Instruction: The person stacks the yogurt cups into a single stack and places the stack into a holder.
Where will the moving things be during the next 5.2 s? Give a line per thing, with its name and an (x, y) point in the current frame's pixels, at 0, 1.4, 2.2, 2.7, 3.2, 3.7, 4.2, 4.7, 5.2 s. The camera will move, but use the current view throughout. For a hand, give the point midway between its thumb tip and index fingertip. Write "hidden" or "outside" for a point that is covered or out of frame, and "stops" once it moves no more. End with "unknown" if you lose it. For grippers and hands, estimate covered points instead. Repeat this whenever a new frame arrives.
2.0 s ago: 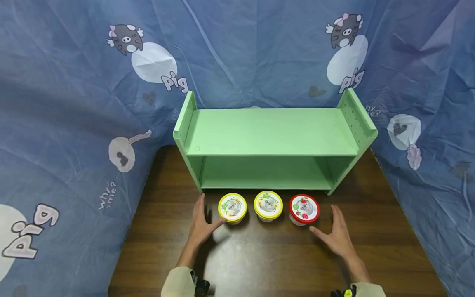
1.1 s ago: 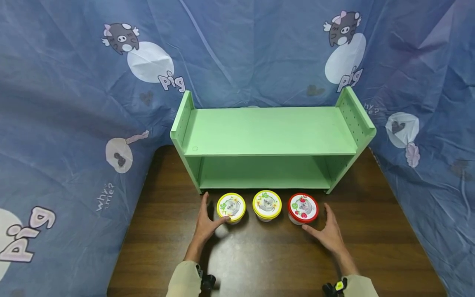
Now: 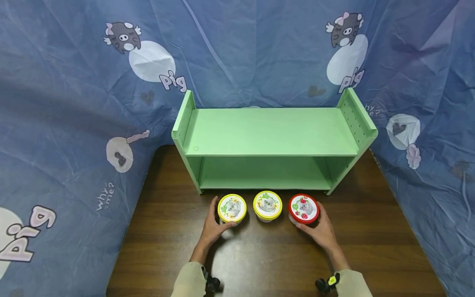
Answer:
yogurt cup with red lid: (304, 210) (302, 210) (304, 206) (306, 202) (306, 198) (303, 196) (295, 193) (285, 193) (277, 194)
right hand: (302, 209) (297, 209) (300, 205) (301, 202) (301, 198) (298, 195) (291, 192) (282, 192) (275, 193)

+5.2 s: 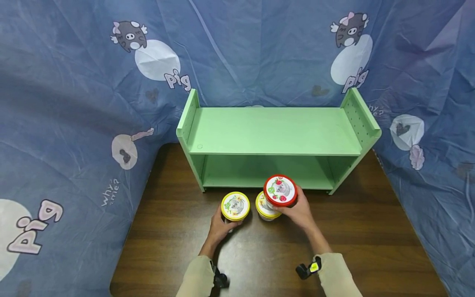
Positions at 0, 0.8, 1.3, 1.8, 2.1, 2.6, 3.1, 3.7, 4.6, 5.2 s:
yogurt cup with yellow lid: (235, 208) (236, 208) (235, 208) (235, 208) (234, 208) (233, 204) (233, 197) (236, 190) (246, 182) (261, 180)
left hand: (233, 207) (232, 207) (232, 207) (232, 207) (231, 207) (230, 204) (231, 196) (233, 190) (244, 183) (257, 183)

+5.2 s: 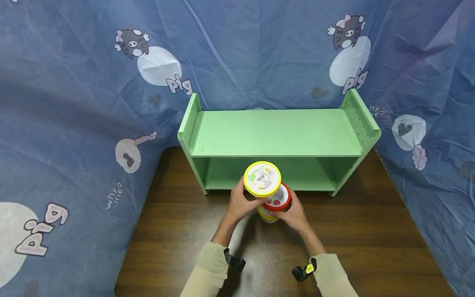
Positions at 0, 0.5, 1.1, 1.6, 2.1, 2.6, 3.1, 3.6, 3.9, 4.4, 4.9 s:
yogurt cup with yellow lid: (262, 182) (270, 183) (273, 185) stops
left hand: (258, 184) (266, 185) (268, 186) (268, 186) (264, 184) (257, 182) (248, 179) (236, 176) (227, 173) (212, 165) (203, 160)
right hand: (272, 196) (272, 196) (272, 197) (272, 197) (272, 196) (274, 197) (276, 198) (278, 200) (278, 201) stops

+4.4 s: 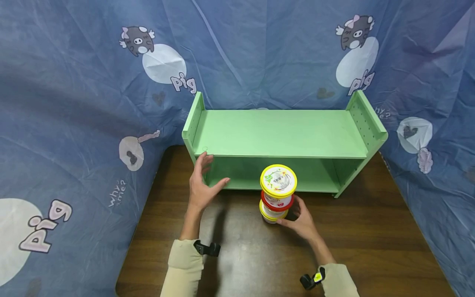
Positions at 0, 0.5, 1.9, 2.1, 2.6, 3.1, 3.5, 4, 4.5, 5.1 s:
left hand: (216, 165) (207, 159) (191, 148) (193, 146) (196, 141) (198, 140) stops
right hand: (281, 204) (280, 205) (278, 208) (278, 209) (277, 210) (277, 210) (275, 210) (274, 210) (273, 208) (271, 207)

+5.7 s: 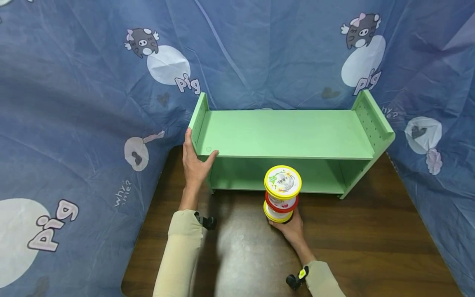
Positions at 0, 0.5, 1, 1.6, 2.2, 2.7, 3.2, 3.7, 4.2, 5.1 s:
yogurt cup with yellow lid: (282, 186) (284, 188) (286, 187) (288, 186) (290, 179) (293, 172) (294, 162) (297, 151) (301, 137) (306, 108)
yogurt cup with red lid: (281, 205) (282, 206) (284, 206) (286, 205) (288, 199) (290, 194) (291, 187) (293, 178) (294, 166) (298, 143)
yogurt cup with yellow lid: (278, 217) (279, 218) (280, 218) (282, 219) (283, 215) (284, 211) (284, 205) (285, 197) (286, 189) (288, 169)
right hand: (275, 208) (276, 209) (277, 209) (280, 210) (280, 205) (282, 201) (282, 196) (283, 190) (283, 182) (285, 162)

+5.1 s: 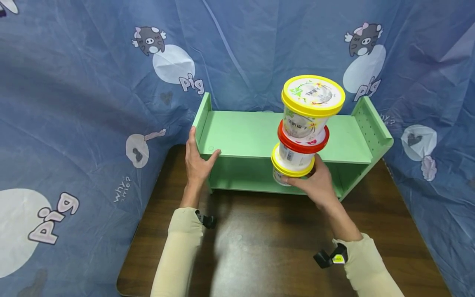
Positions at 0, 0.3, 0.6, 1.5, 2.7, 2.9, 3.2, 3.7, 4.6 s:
yogurt cup with yellow lid: (310, 111) (310, 97) (306, 91) (296, 79) (289, 73) stops
yogurt cup with red lid: (301, 144) (301, 134) (299, 127) (291, 115) (285, 107) stops
yogurt cup with yellow lid: (290, 170) (291, 161) (289, 153) (283, 140) (280, 132) stops
right hand: (287, 163) (287, 154) (286, 149) (280, 138) (278, 131) (277, 130) (277, 129) (280, 125) (289, 134)

